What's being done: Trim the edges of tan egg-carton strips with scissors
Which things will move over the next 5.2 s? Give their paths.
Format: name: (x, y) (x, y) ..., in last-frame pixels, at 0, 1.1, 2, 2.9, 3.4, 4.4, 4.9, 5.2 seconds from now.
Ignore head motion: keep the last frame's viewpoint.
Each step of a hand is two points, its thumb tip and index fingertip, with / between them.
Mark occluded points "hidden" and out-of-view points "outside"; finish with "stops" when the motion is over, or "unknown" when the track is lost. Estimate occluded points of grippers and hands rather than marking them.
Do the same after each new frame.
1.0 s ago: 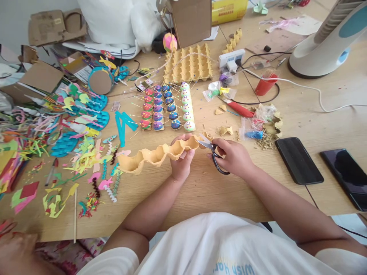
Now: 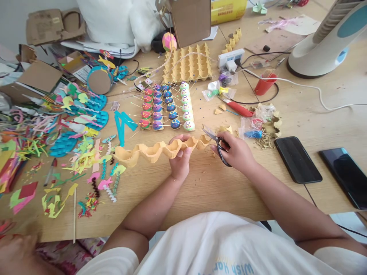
tan egg-carton strip: (163, 150) (188, 138) (188, 138) (191, 137) (198, 140) (215, 144) (213, 138) (227, 127)
black-handled scissors: (218, 143) (214, 153) (213, 153) (221, 144) (225, 140) (244, 129) (233, 134) (245, 132)
left hand: (188, 148)/(181, 137) (183, 141)/(198, 139) (184, 143)/(198, 138) (188, 145)/(198, 142) unknown
right hand: (211, 147)/(215, 140) (207, 159)/(209, 152) (207, 160)/(208, 153) (210, 151)/(216, 144) (212, 148)/(217, 140) (230, 130)/(235, 125) (220, 139)/(225, 132) (235, 127)/(240, 126)

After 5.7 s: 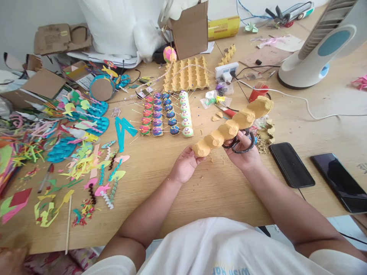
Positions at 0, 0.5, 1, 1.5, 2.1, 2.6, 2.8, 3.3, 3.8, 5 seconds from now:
tan egg-carton strip: (231, 128) (228, 130) (229, 131) (211, 132) (210, 133) (205, 129) (205, 129) (201, 127) (199, 125) (199, 124)
black-handled scissors: (242, 141) (240, 139) (238, 141) (242, 134) (217, 154) (209, 159) (209, 157) (208, 158) (209, 157) (208, 154)
left hand: (195, 151)/(197, 148) (194, 150)/(194, 148) (198, 155)/(199, 148) (200, 156)/(195, 147) (199, 155)/(195, 149) (199, 154)/(195, 155) (200, 155)/(197, 153) (201, 156)/(198, 155) stops
right hand: (236, 131)/(239, 134) (237, 128)/(236, 131) (233, 132)/(236, 131) (225, 137)/(232, 130) (208, 156)/(211, 148) (206, 162)/(208, 153) (206, 162)/(209, 154) (205, 162)/(209, 155) (206, 160)/(210, 155) (208, 157)/(209, 148)

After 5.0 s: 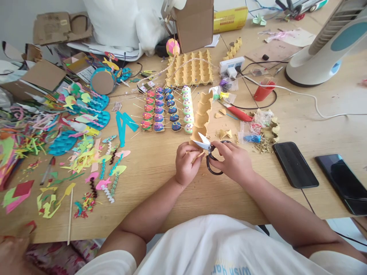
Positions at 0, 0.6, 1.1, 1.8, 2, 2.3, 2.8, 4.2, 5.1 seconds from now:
tan egg-carton strip: (202, 121) (201, 122) (202, 126) (217, 121) (221, 125) (226, 121) (225, 125) (178, 123) (177, 124)
black-handled scissors: (210, 151) (215, 148) (220, 145) (231, 141) (232, 141) (229, 144) (231, 143) (216, 154) (216, 154)
left hand: (202, 153)/(201, 154) (201, 153)/(199, 153) (199, 154)/(195, 152) (210, 166)/(216, 166) (204, 167)/(197, 146) (201, 156)/(198, 142) (199, 162)/(203, 141) (190, 146)/(185, 141) (191, 146)/(186, 143)
right hand: (210, 155)/(211, 145) (213, 151)/(213, 144) (214, 149)/(216, 140) (219, 142)/(221, 138) (219, 144)/(221, 137) (213, 151)/(220, 144) (215, 147)/(218, 139) (214, 156)/(211, 152) (210, 158)/(212, 154)

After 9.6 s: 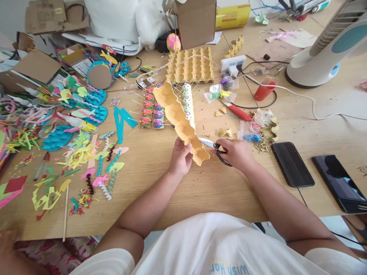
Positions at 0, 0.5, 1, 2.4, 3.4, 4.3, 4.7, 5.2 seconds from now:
tan egg-carton strip: (179, 123) (179, 124) (179, 124) (189, 129) (198, 131) (197, 128) (200, 126) (200, 126)
black-handled scissors: (217, 148) (217, 148) (219, 146) (214, 151) (229, 136) (220, 141) stops
left hand: (191, 143)/(187, 136) (191, 143)/(187, 135) (191, 143)/(188, 136) (187, 138)/(194, 139) (196, 142)/(201, 140) (197, 144)/(195, 138) (199, 146)/(194, 140) (201, 148)/(194, 141)
right hand: (213, 150)/(216, 145) (212, 150)/(216, 146) (213, 147)/(217, 146) (206, 155)/(209, 149) (228, 131)/(220, 137) (213, 147)/(217, 140) (212, 147)/(216, 144) (211, 145)/(218, 145)

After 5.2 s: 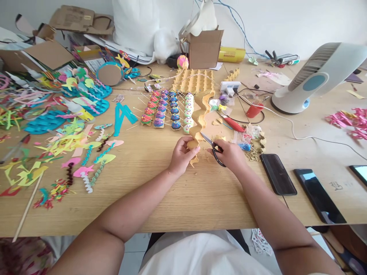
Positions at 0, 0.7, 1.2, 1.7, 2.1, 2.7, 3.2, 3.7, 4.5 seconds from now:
right hand: (208, 149)/(213, 149) (202, 153)/(206, 153) (207, 150)/(210, 152) (206, 151)/(211, 151) (207, 149)/(211, 150) (204, 150)/(210, 152) (206, 151)/(210, 151) (206, 149)/(211, 151) (207, 149)/(210, 147)

